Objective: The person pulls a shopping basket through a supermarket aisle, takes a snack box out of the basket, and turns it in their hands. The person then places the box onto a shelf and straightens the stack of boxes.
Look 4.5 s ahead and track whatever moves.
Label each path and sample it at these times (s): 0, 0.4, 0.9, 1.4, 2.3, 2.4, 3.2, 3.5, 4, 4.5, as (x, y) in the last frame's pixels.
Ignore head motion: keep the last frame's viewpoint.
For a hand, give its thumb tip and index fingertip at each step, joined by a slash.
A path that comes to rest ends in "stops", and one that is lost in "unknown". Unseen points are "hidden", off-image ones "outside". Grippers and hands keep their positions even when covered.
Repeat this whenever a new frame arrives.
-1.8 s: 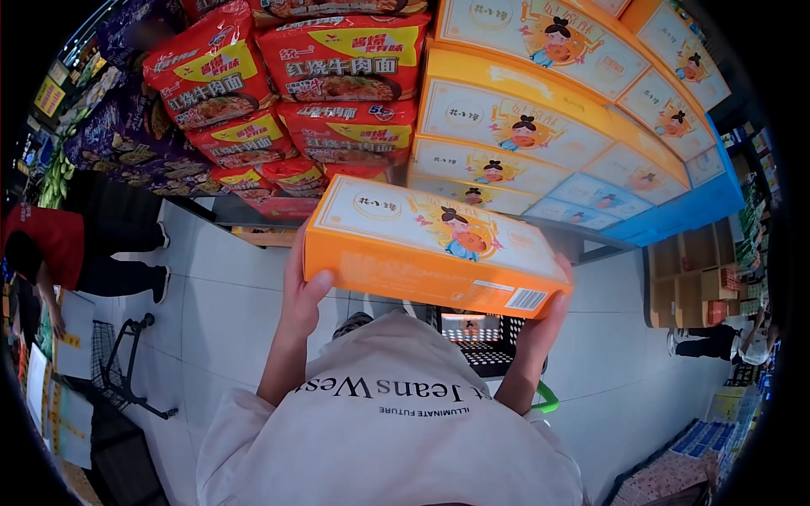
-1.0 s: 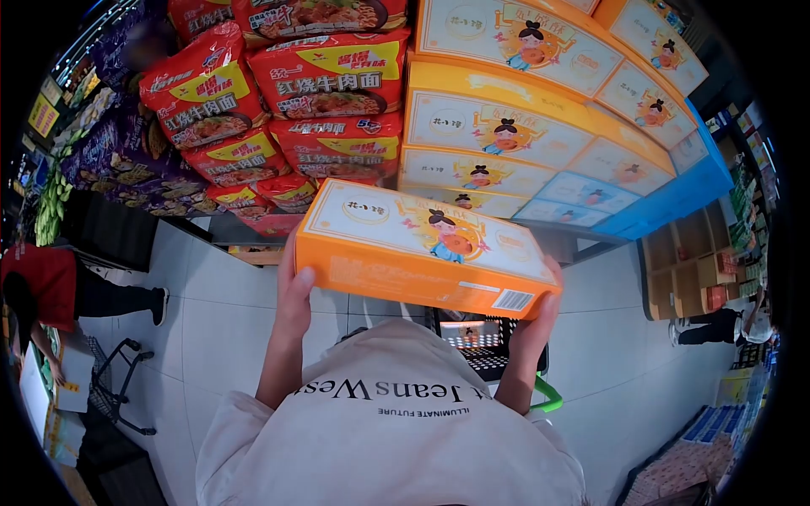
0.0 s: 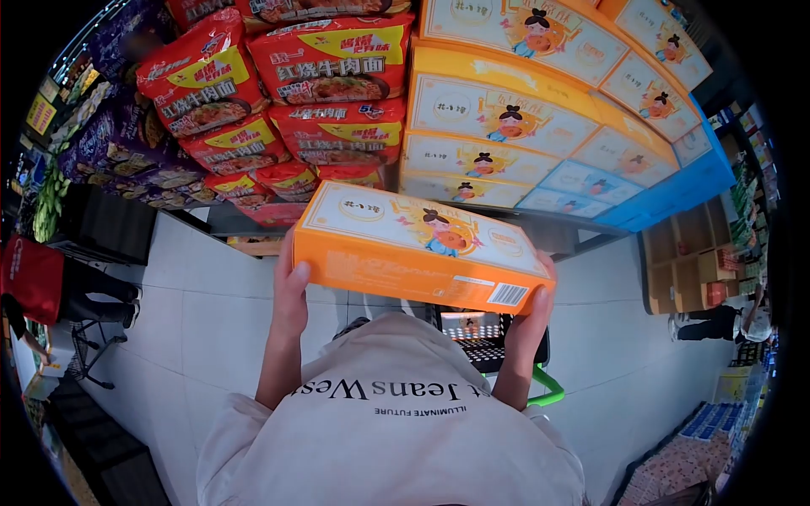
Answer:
left hand: (300, 263)/(310, 221) (298, 261)/(307, 221) (285, 250)/(297, 222) (292, 229)/(309, 208) (297, 239)/(313, 220) (298, 240)/(314, 223) (284, 247)/(302, 229) (285, 241)/(303, 224) (279, 237)/(296, 217) (268, 243)/(287, 224)

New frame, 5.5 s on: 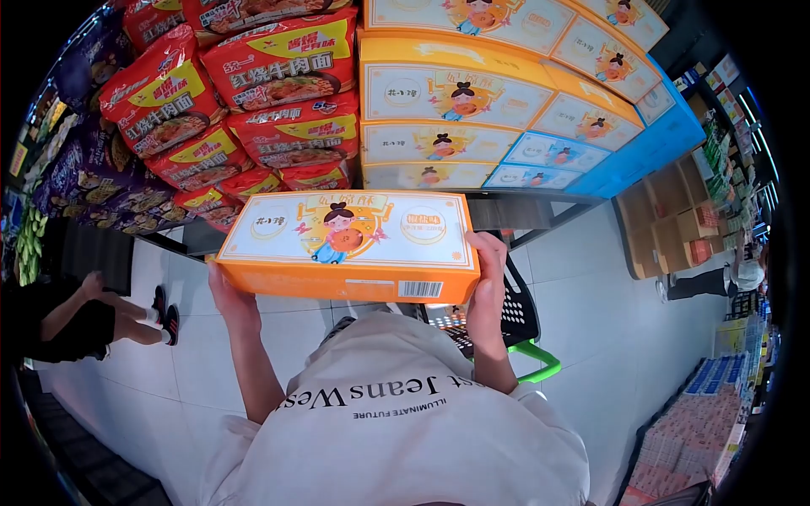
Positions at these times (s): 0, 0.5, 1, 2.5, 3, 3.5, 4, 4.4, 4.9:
orange and white snack box: (347, 245) (342, 255) (326, 230) (339, 226) (320, 236) (334, 213) (369, 224) (365, 214) (462, 70)
left hand: (207, 261)/(229, 240) (214, 248)/(244, 236) (213, 253)/(234, 232) (245, 284)/(221, 224) (297, 298)/(240, 208) (229, 250)/(219, 214) (287, 239)/(319, 229) (271, 242)/(296, 224) (331, 127)/(267, 62)
right hand: (482, 281)/(467, 235) (480, 282)/(451, 233) (482, 266)/(457, 209) (437, 242)/(439, 195) (397, 255)/(369, 234) (450, 223)/(436, 197) (420, 311)/(447, 181) (434, 301)/(456, 189) (566, 131)/(599, 99)

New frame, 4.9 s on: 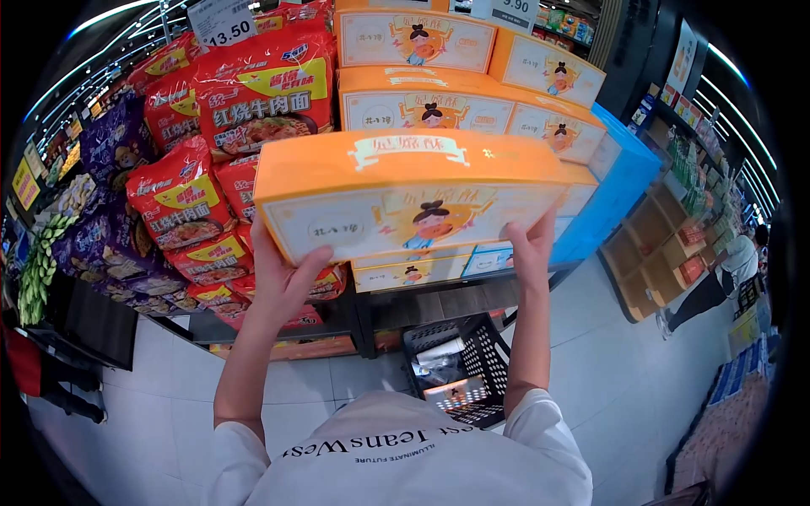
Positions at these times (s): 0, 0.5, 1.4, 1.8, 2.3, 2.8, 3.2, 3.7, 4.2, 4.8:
orange and white snack box: (413, 196) (448, 140) (461, 4) (435, 40) (426, 39) (428, 40) (428, 40) (429, 39) (432, 40) (433, 45)
left hand: (323, 250)/(275, 199) (380, 170)/(343, 125) (386, 9)/outside (370, 60)/(334, 20) (367, 62)/(339, 18) (377, 63)/(340, 15) (376, 62)/(338, 16) (379, 62)/(336, 21) (380, 57)/(343, 26) (385, 48)/(344, 29)
right hand: (505, 223)/(533, 184) (518, 155)/(546, 134) (529, 29)/(562, 19) (490, 65)/(519, 38) (494, 69)/(503, 67) (497, 69)/(502, 70) (497, 69)/(501, 71) (496, 69)/(501, 72) (494, 66)/(507, 67) (488, 58)/(508, 61)

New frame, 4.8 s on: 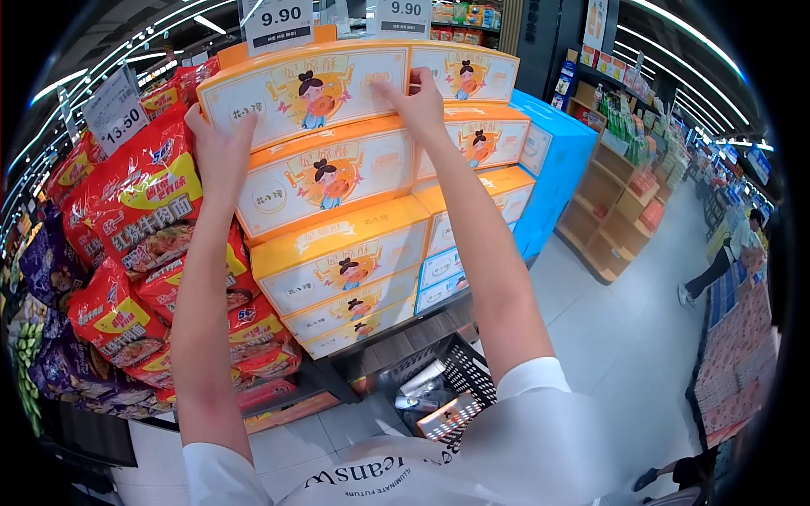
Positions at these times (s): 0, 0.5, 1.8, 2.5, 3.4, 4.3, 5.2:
orange and white snack box: (308, 91) (323, 87) (336, 205) (334, 203) (305, 85) (305, 84) (297, 87)
left hand: (253, 115)/(208, 106) (264, 117)/(203, 100) (282, 240)/(233, 219) (276, 244)/(227, 221) (245, 128)/(203, 96) (238, 130)/(204, 100) (269, 168)/(248, 113)
right hand: (375, 85)/(402, 80) (413, 70)/(428, 73) (410, 188)/(431, 173) (405, 194)/(427, 175) (378, 90)/(404, 73) (393, 87)/(401, 88) (385, 85)/(395, 79)

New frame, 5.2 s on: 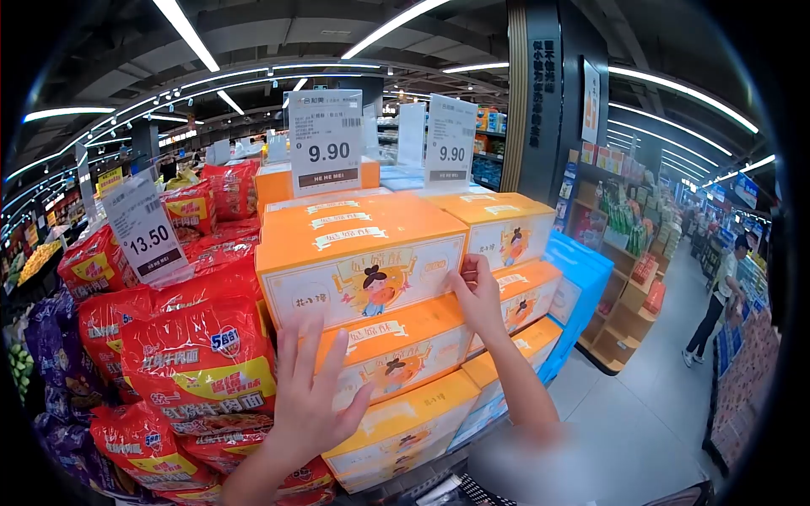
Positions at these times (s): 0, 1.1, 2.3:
left hand: (361, 388)/(341, 336) (328, 432)/(297, 374) (280, 213)/(290, 230)
right hand: (451, 273)/(458, 263) (488, 255)/(526, 228) (382, 192)/(391, 198)

